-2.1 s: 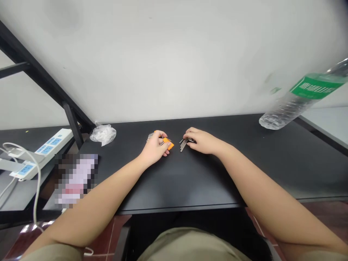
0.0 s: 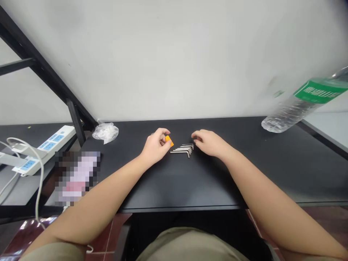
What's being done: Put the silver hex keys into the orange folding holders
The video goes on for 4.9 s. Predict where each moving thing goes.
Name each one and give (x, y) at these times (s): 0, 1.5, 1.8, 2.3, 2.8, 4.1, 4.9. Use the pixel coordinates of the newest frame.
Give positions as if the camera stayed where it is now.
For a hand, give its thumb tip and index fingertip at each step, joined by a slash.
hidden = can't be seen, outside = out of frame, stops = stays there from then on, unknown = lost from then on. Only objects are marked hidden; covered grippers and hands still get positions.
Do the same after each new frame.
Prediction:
silver hex key: hidden (182, 140) (184, 145) (180, 148) hidden hidden hidden
silver hex key: hidden hidden hidden hidden (182, 147) (184, 141) (181, 145)
left hand: (168, 143)/(170, 136) (174, 142)/(172, 132) (178, 146)/(177, 134) (175, 152)/(179, 143) (172, 150)/(176, 137) (176, 149)/(177, 136) (179, 152)/(180, 141)
right hand: (197, 141)/(194, 141) (193, 140)/(190, 143) (185, 144)/(184, 143) (183, 151)/(180, 146) (191, 152)/(190, 154) (194, 140)/(190, 143) (186, 148)/(181, 147)

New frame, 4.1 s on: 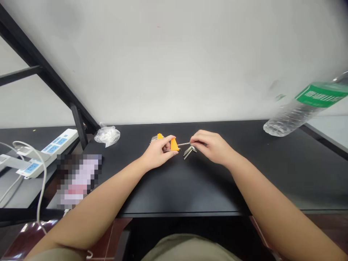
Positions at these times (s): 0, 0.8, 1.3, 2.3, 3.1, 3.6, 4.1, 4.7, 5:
orange hex key holder: (174, 145) (175, 147) (172, 146) (175, 148) (174, 147) (174, 147) (174, 148) (175, 149) (176, 152)
left hand: (176, 153)/(177, 140) (179, 155)/(180, 145) (172, 153)/(175, 140) (175, 155)/(179, 143) (176, 154)/(178, 143) (175, 154)/(176, 142) (176, 155)/(178, 144) (177, 156)/(180, 145) (179, 159)/(181, 148)
right hand: (194, 144)/(190, 147) (186, 152)/(181, 150) (193, 153)/(189, 154) (189, 150)/(183, 151) (192, 150)/(188, 152) (195, 151)/(190, 152) (197, 154)/(197, 156) (192, 150)/(188, 152) (190, 152)/(183, 153)

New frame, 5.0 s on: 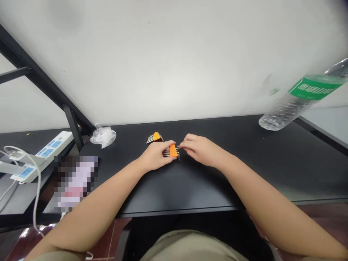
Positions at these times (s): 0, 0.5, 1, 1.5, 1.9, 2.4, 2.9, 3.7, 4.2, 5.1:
right hand: (187, 150)/(180, 151) (191, 149)/(189, 148) (195, 154)/(195, 155) (189, 149)/(188, 152) (188, 147)/(186, 151) (189, 144)/(187, 149) (183, 147)/(179, 150) (189, 144)/(187, 145) (194, 149)/(194, 152) (189, 149)/(189, 152)

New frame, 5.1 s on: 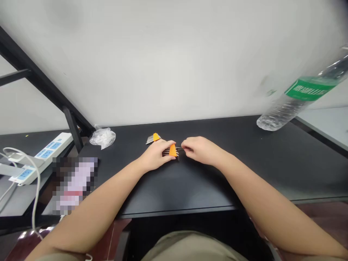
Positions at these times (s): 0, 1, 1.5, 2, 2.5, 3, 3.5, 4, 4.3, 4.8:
orange hex key holder: (173, 151) (174, 151) (174, 149) (176, 149) (177, 155) (173, 157) (176, 161) (176, 161) (176, 164) (174, 165)
left hand: (175, 158)/(177, 145) (176, 160)/(179, 147) (178, 158)/(180, 144) (178, 157)/(179, 140) (174, 158)/(180, 143) (171, 159)/(175, 146) (173, 162)/(175, 149) (175, 163)/(176, 151) (175, 164)/(177, 151) (175, 165)/(176, 155)
right hand: (188, 150)/(188, 153) (185, 148)/(181, 151) (178, 144)/(179, 152) (178, 140)/(179, 149) (176, 147)/(181, 155) (186, 154)/(186, 154) (186, 152)/(184, 154) (186, 152)/(186, 156) stops

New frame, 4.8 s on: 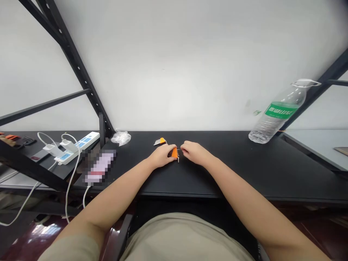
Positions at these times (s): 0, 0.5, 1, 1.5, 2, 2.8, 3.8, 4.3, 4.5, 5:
orange hex key holder: (175, 153) (174, 153) (176, 152) (175, 155) (179, 146) (186, 144) stops
orange hex key holder: (162, 140) (162, 140) (162, 140) (162, 140) (165, 142) (169, 145) (171, 147) (173, 149) (172, 149) (170, 147)
bunch of silver hex keys: (158, 142) (158, 142) (158, 142) (158, 142) (163, 143) (173, 146) stops
left hand: (176, 159)/(177, 151) (176, 159)/(177, 152) (180, 159)/(181, 149) (180, 158)/(181, 151) (172, 146)/(169, 137) (171, 151)/(169, 143) (174, 153)/(170, 151) (175, 156)/(175, 147) (173, 155)/(173, 146) (170, 153)/(171, 144)
right hand: (185, 151)/(184, 154) (183, 150)/(180, 152) (182, 141)/(179, 145) (175, 150)/(172, 141) (181, 144)/(179, 143) (175, 142)/(173, 141) (173, 139)/(175, 146) (173, 139)/(175, 147) (175, 138)/(177, 147) (177, 137)/(179, 146)

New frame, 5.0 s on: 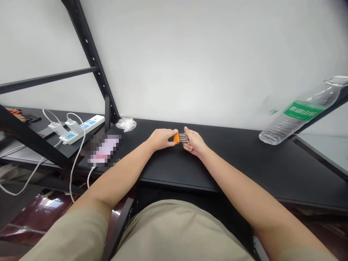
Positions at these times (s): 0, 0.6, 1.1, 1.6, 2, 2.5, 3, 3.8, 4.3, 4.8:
orange hex key holder: (176, 138) (168, 135) (165, 133) (166, 133) (171, 133) stops
bunch of silver hex keys: (183, 138) (186, 137) (183, 141) (179, 145) stops
silver hex key: hidden hidden hidden (183, 143) (184, 139) (185, 132) (182, 133) hidden hidden hidden
left hand: (176, 143)/(178, 134) (173, 137)/(173, 132) (170, 138)/(168, 128) (171, 138)/(172, 125) (177, 139)/(178, 129) (180, 140)/(180, 124) (179, 140)/(177, 124) (175, 139)/(175, 131) stops
right hand: (186, 127)/(187, 136) (190, 125)/(193, 135) (171, 150)/(179, 151) (190, 151)/(188, 149) (189, 147)/(190, 146) (192, 129)/(193, 132) (186, 134)/(187, 137) (182, 145)/(181, 143) (186, 149)/(187, 148) (186, 134)/(185, 135)

